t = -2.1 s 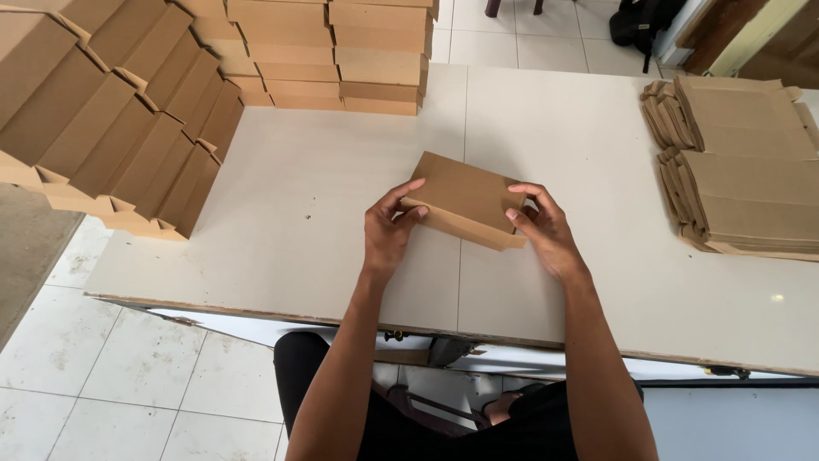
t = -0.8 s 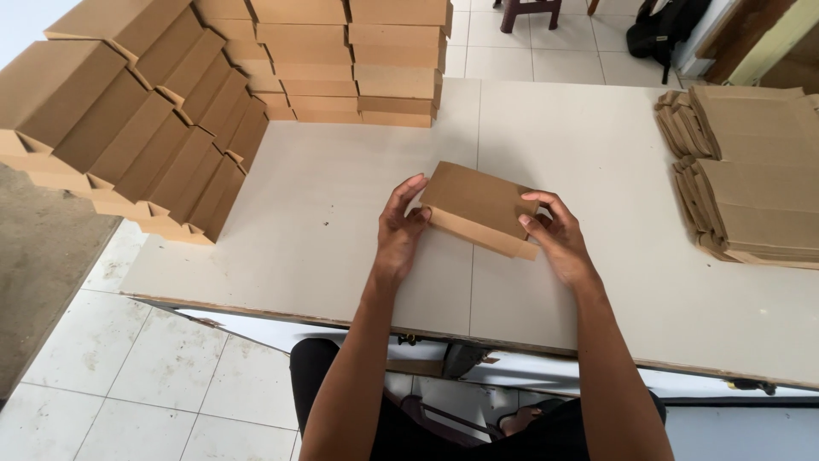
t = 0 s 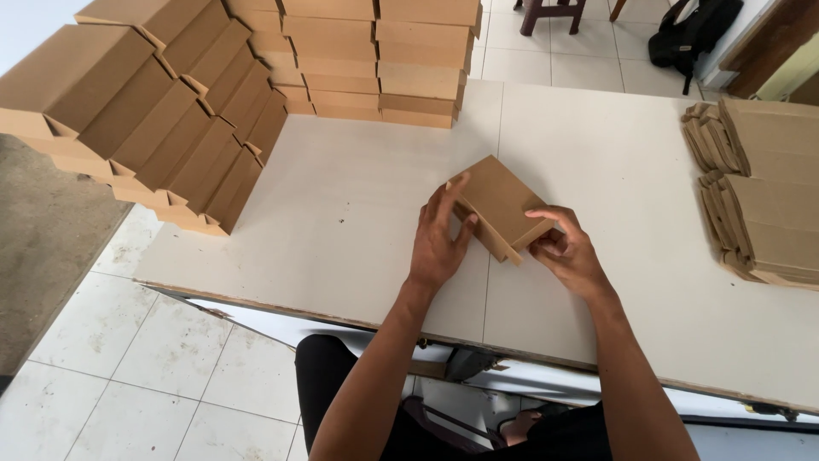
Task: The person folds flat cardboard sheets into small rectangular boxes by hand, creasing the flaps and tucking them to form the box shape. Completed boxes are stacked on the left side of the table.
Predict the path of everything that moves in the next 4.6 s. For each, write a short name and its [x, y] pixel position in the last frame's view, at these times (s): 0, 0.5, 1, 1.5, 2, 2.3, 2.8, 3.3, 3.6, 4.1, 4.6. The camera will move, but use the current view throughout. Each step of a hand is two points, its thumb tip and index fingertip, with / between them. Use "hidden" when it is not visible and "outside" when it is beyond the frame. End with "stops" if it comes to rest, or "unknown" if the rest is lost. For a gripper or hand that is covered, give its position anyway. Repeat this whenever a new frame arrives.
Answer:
brown cardboard box: [499, 206] [502, 202] [506, 201] [500, 215] [504, 212] [503, 213] [397, 137] outside outside outside hidden
left hand: [476, 215]/[466, 173] [512, 258]/[482, 188] [489, 231]/[483, 199] [474, 222]/[489, 191] [471, 244]/[484, 202] [472, 246]/[483, 205] [382, 191]/[375, 141] outside outside outside [433, 280]/[440, 254]
right hand: [527, 249]/[530, 214] [532, 246]/[533, 210] [543, 230]/[537, 205] [538, 239]/[528, 209] [536, 251]/[529, 212] [535, 250]/[529, 213] [589, 217]/[564, 186] [584, 209]/[564, 201] [588, 206]/[567, 200] [592, 204]/[572, 198] [717, 228]/[731, 210]

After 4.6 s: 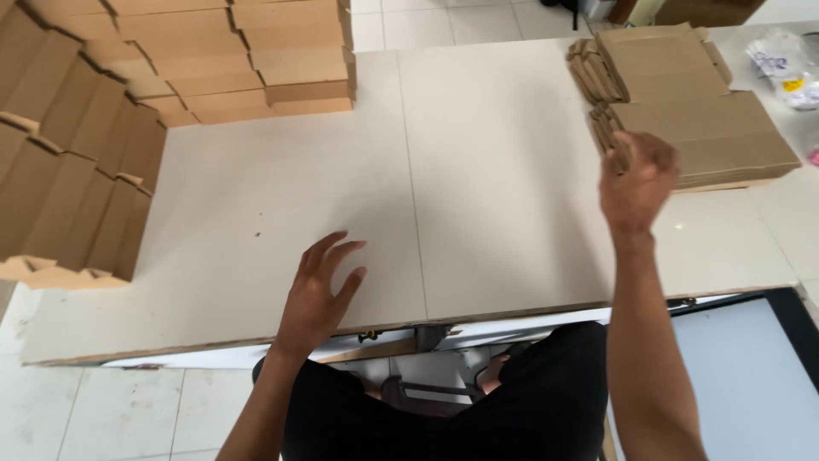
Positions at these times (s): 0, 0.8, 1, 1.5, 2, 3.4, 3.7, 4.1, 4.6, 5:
foldable brown cardboard box blank: [697, 134] [703, 133] [687, 136] [518, 155] [432, 219] [435, 206] [424, 201] [420, 202] [421, 212] [419, 212]
left hand: [361, 271]/[362, 243] [337, 269]/[340, 246] [336, 269]/[339, 246] [321, 265]/[327, 245] [322, 266]/[327, 246] [414, 261]/[400, 236] [429, 262]/[416, 231] [425, 263]/[409, 227] [423, 302]/[436, 276] [383, 301]/[353, 275]
right hand: [608, 155]/[615, 135] [670, 160]/[678, 160] [678, 146]/[690, 148] [560, 171]/[547, 164] [427, 269]/[431, 236] [500, 237]/[515, 205] [443, 243]/[438, 209] [423, 321]/[431, 272] [491, 299]/[518, 261] [479, 290]/[529, 260]

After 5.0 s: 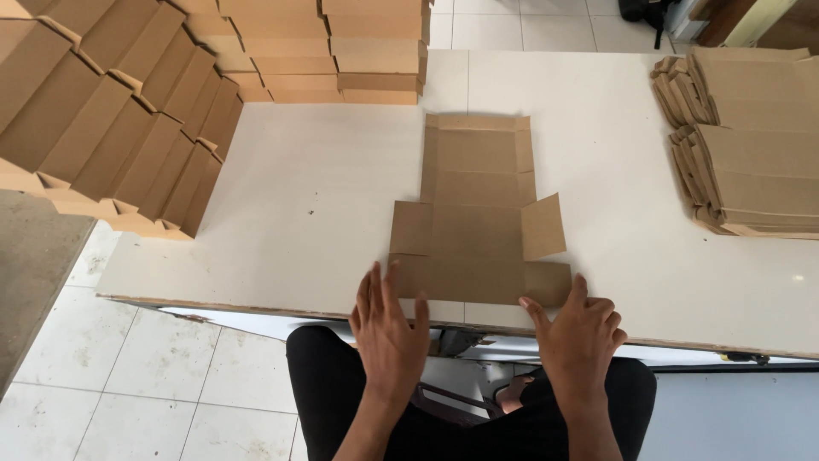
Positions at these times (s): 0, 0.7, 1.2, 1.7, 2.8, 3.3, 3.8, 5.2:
foldable brown cardboard box blank: [477, 211] [475, 209] [476, 212] [477, 211] [481, 199] [481, 201] [488, 194] [482, 173]
left hand: [425, 295]/[400, 263] [471, 310]/[464, 273] [461, 302]/[450, 253] [416, 283]/[401, 232] [408, 252]/[421, 233] [434, 253]/[427, 243] [429, 203]/[426, 213] [445, 192]/[441, 164]
right hand: [523, 301]/[581, 280] [482, 322]/[485, 280] [489, 364]/[477, 348] [540, 294]/[581, 251] [545, 258]/[544, 226] [544, 270]/[543, 227] [557, 229]/[557, 211] [519, 205]/[513, 187]

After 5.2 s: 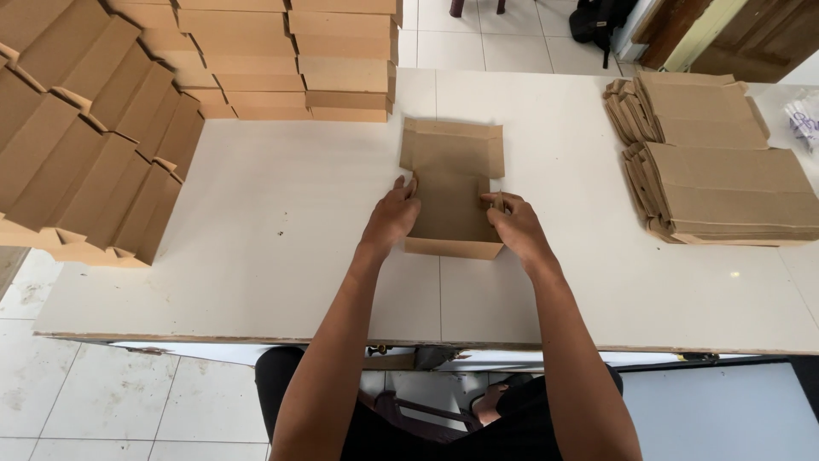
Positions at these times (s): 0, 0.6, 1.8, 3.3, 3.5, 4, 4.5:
foldable brown cardboard box blank: [452, 190] [465, 189] [444, 182] [448, 167] [445, 164] [434, 163] [459, 180]
left hand: [416, 210]/[411, 181] [431, 202]/[421, 168] [401, 177]/[413, 134] [411, 169]/[397, 144] [434, 183]/[402, 137] [396, 164]/[396, 142] [426, 201]/[426, 167]
right hand: [488, 221]/[481, 202] [501, 207]/[513, 184] [493, 170]/[476, 154] [466, 175]/[482, 162] [461, 180]/[476, 162] [449, 204]/[463, 156] [485, 218]/[483, 168]

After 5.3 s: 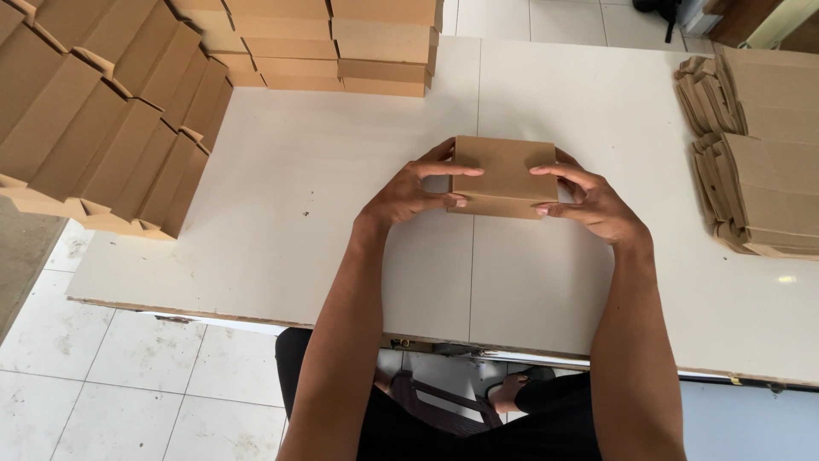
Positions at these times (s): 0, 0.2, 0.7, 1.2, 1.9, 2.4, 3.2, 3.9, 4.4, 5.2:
foldable brown cardboard box blank: [504, 175] [505, 176] [505, 178] [502, 179] outside outside outside outside hidden hidden
flat brown cardboard sheet: [777, 188] [777, 188] [777, 188] [777, 188] [777, 188] [777, 188] [777, 188] [777, 188] [800, 184] [796, 146]
left hand: [471, 214]/[480, 170] [469, 213]/[478, 171] [473, 213]/[482, 174] [472, 216]/[479, 174] outside outside outside [498, 160]/[504, 153] [481, 152]/[495, 156] [465, 153]/[483, 154]
right hand: [537, 218]/[532, 174] [540, 219]/[531, 176] [541, 219]/[533, 181] [539, 225]/[533, 166] [562, 173]/[563, 146] [569, 182]/[564, 157] [566, 181]/[563, 163] [569, 164]/[561, 158] [727, 183]/[755, 174] outside

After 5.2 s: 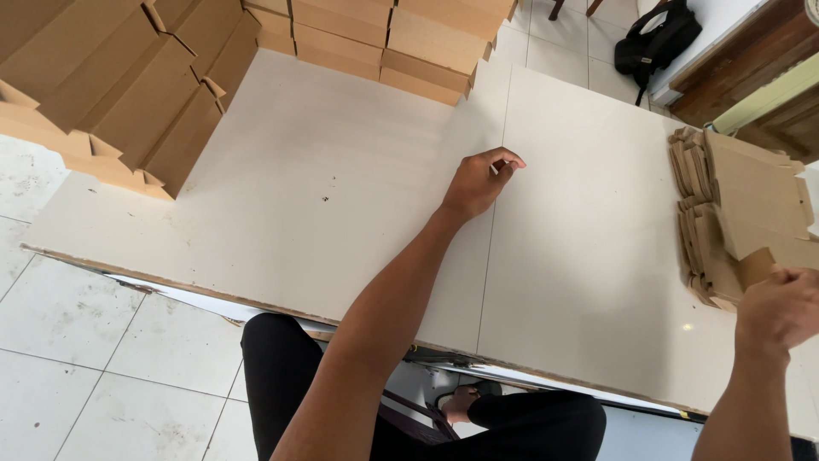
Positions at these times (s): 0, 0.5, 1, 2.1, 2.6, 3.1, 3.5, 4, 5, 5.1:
flat brown cardboard sheet: [765, 218] [792, 229] hidden [543, 225] [542, 217] [541, 212] [540, 218] [536, 214] [543, 218] [544, 220]
left hand: [507, 166]/[523, 171] [509, 167]/[520, 169] [499, 150]/[511, 146] [503, 177]/[512, 168] [524, 205]/[531, 184] stops
right hand: [777, 273]/[777, 280] [817, 269]/[797, 280] unknown

